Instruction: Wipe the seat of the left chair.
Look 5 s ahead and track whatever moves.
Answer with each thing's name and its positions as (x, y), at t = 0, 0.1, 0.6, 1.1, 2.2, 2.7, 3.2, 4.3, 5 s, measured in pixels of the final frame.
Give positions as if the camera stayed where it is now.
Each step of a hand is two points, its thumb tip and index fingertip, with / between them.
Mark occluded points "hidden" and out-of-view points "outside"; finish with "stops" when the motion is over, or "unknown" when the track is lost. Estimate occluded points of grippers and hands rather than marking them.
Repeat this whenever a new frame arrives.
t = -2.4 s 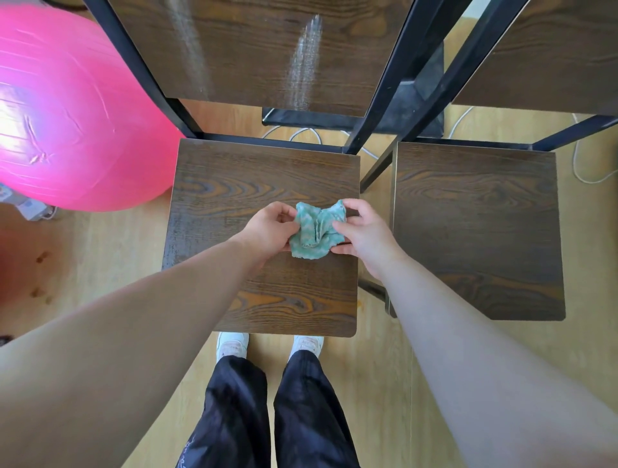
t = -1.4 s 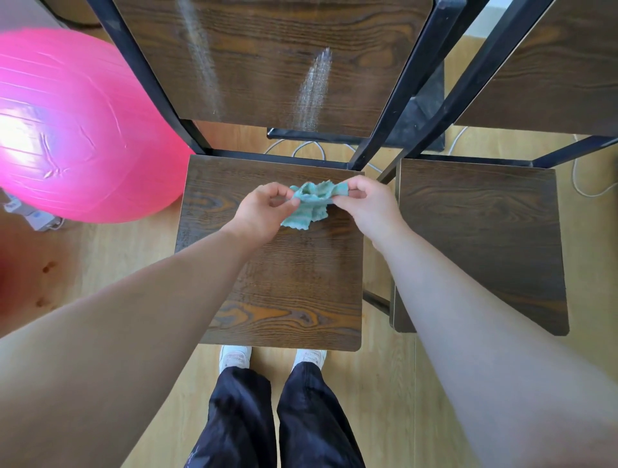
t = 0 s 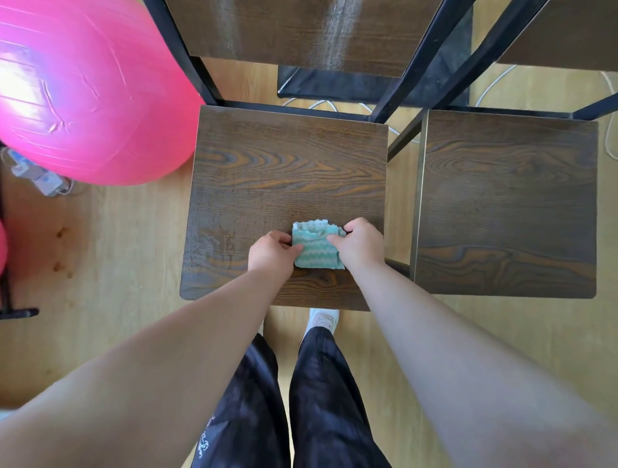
teal cleaning cloth: (318, 244) (316, 244) (321, 241) (325, 231) (368, 172) (369, 133) (327, 168) (302, 183) (281, 199)
left hand: (298, 240)/(289, 237) (297, 241)/(290, 238) (303, 234)/(301, 235) (310, 234)/(319, 224) (267, 199)/(284, 166) (248, 188)/(260, 151) (245, 186)/(259, 151) (215, 206)/(219, 174) (214, 210)/(216, 179)
right hand: (332, 231)/(345, 229) (328, 234)/(338, 240) (337, 228)/(341, 227) (330, 225)/(331, 215) (384, 170)/(380, 153) (386, 135)/(380, 119) (342, 175)/(332, 161) (318, 192)/(306, 179) (293, 208)/(281, 198)

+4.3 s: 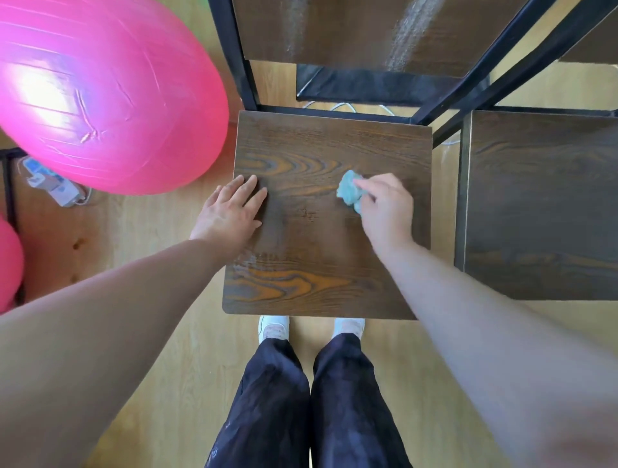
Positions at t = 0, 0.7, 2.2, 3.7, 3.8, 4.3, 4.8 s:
teal cleaning cloth: (351, 189) (324, 206) (236, 129) (313, 137) (309, 141) (279, 254) (285, 293)
left hand: (258, 215)/(261, 182) (257, 219)/(257, 187) (228, 215)/(230, 187) (247, 210)/(245, 174) stops
right hand: (368, 198)/(355, 184) (338, 215)/(325, 204) (233, 116)/(243, 119) (318, 121)/(322, 116) (318, 136)/(310, 128) (287, 263)/(270, 248) (302, 298)/(281, 292)

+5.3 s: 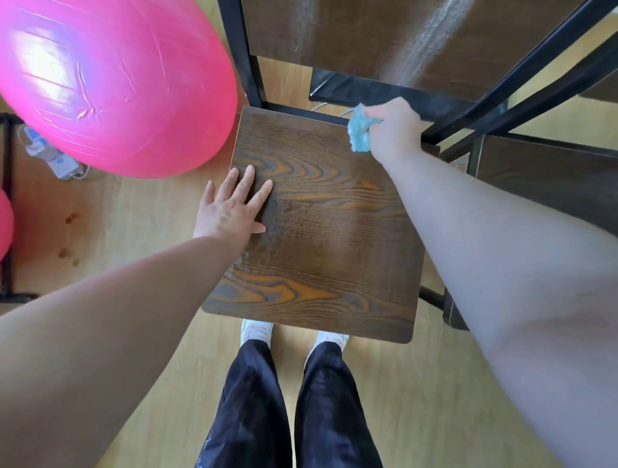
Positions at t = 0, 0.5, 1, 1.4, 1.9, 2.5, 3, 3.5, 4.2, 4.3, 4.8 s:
teal cleaning cloth: (360, 129) (331, 192) (299, 313) (345, 248) (387, 147) (362, 226) (338, 306) (439, 157) (411, 170) (407, 192) (386, 310)
left hand: (264, 220)/(267, 175) (264, 221)/(266, 176) (264, 222)/(267, 179) (296, 232)/(302, 187) (295, 231)/(304, 185) (296, 233)/(304, 188) (297, 231)/(303, 181) (291, 239)/(295, 183) stops
right hand: (365, 110)/(373, 109) (337, 192)/(334, 190) (316, 322)/(297, 310) (367, 249)/(346, 239) (401, 144)/(388, 134) (372, 234)/(361, 223) (349, 307)/(338, 302) (450, 151)/(451, 143) (421, 173)/(417, 160) (417, 194)/(411, 184) (405, 320)/(389, 306)

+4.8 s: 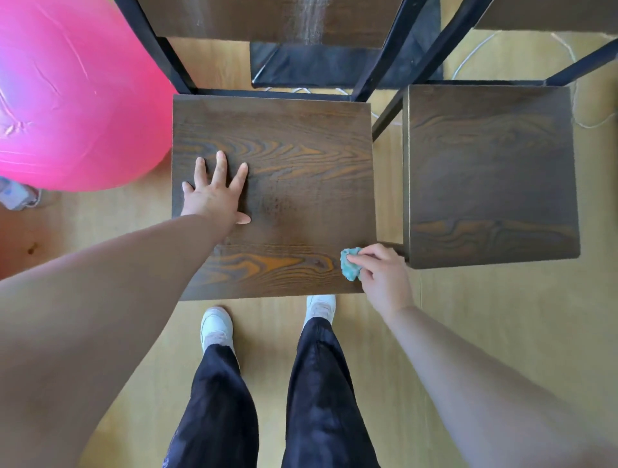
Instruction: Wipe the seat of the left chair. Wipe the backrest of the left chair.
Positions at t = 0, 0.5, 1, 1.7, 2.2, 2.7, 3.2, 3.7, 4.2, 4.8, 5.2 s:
teal cleaning cloth: (351, 263) (324, 287) (253, 242) outside outside outside outside outside outside outside outside
left hand: (249, 214)/(241, 161) (223, 216)/(217, 167) (188, 196)/(175, 145) (193, 126)/(167, 72) (193, 153)/(192, 105) (176, 66)/(120, 9) (174, 72)/outside (166, 71)/outside (167, 76)/outside (165, 81)/outside (157, 73)/outside
right hand: (369, 269)/(352, 258) (335, 298)/(324, 279) (270, 244)/(254, 227) outside outside outside outside outside outside outside outside

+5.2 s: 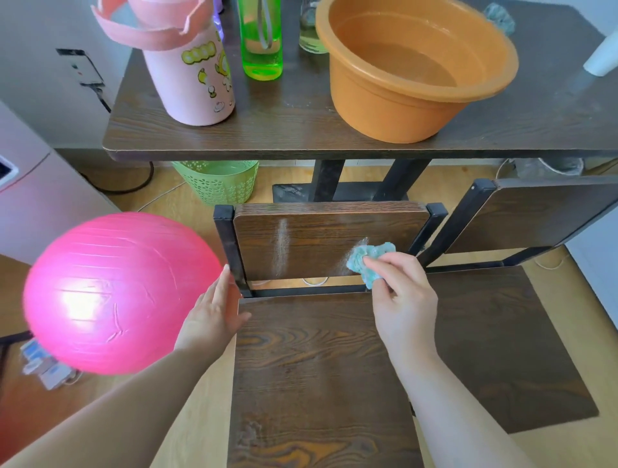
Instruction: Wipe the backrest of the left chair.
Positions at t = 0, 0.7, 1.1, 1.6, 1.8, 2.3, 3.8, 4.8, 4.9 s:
teal cleaning cloth: (368, 262) (235, 222) (244, 250) (251, 285) (258, 286) (288, 216) (321, 239) (317, 270) (315, 276)
left hand: (249, 309)/(223, 262) (246, 327)/(232, 277) (252, 365)/(253, 315) (248, 371)/(253, 328) (250, 369)/(254, 326) (268, 361)/(274, 312) (262, 362)/(279, 316) (290, 346)/(297, 304) (291, 345)/(297, 304)
right hand: (379, 276)/(371, 259) (246, 229)/(237, 217) (249, 263)/(242, 254) (257, 299)/(247, 288) (264, 302)/(251, 292) (300, 222)/(295, 208) (330, 244)/(323, 229) (324, 274)/(315, 266) (324, 278)/(312, 272)

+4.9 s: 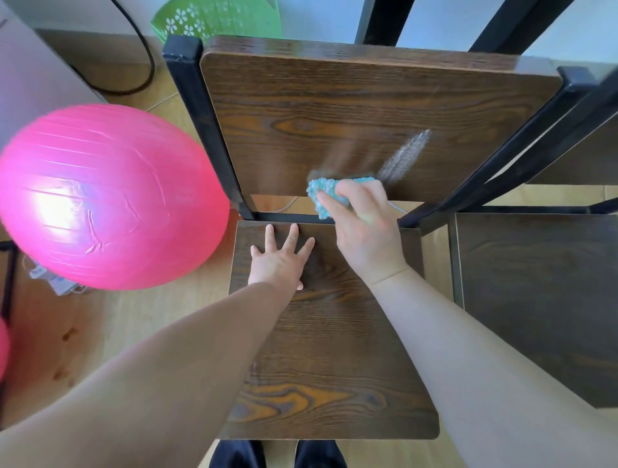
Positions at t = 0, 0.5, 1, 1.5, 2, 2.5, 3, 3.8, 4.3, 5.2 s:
teal cleaning cloth: (332, 195) (401, 154) (415, 132) (358, 211) (454, 134) (437, 154) (391, 216) (487, 134) (415, 216) (507, 156)
right hand: (346, 198)/(329, 190) (423, 158)/(407, 142) (435, 135)/(421, 120) (372, 221)/(364, 207) (478, 141)/(469, 120) (458, 156)/(446, 145) (402, 229)/(395, 216) (499, 142)/(499, 124) (428, 228)/(419, 213) (525, 163)/(513, 154)

